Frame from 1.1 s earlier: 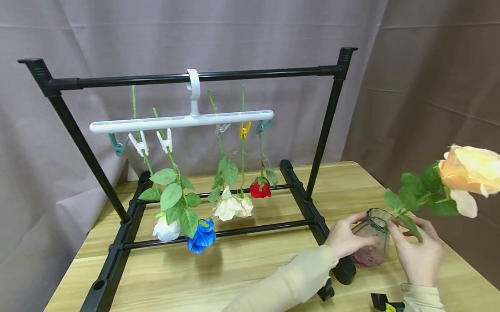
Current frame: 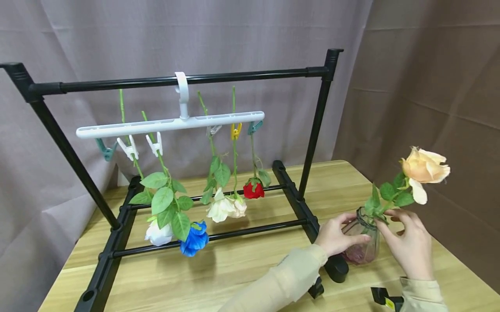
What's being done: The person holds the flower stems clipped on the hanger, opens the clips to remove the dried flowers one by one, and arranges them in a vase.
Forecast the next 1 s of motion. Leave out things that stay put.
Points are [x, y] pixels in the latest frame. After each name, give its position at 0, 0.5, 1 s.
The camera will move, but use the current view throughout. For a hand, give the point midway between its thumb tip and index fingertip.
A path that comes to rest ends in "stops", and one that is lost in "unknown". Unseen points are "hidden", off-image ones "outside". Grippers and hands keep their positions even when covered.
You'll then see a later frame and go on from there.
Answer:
left hand: [372, 224] [360, 219] unknown
right hand: [388, 216] [379, 225] unknown

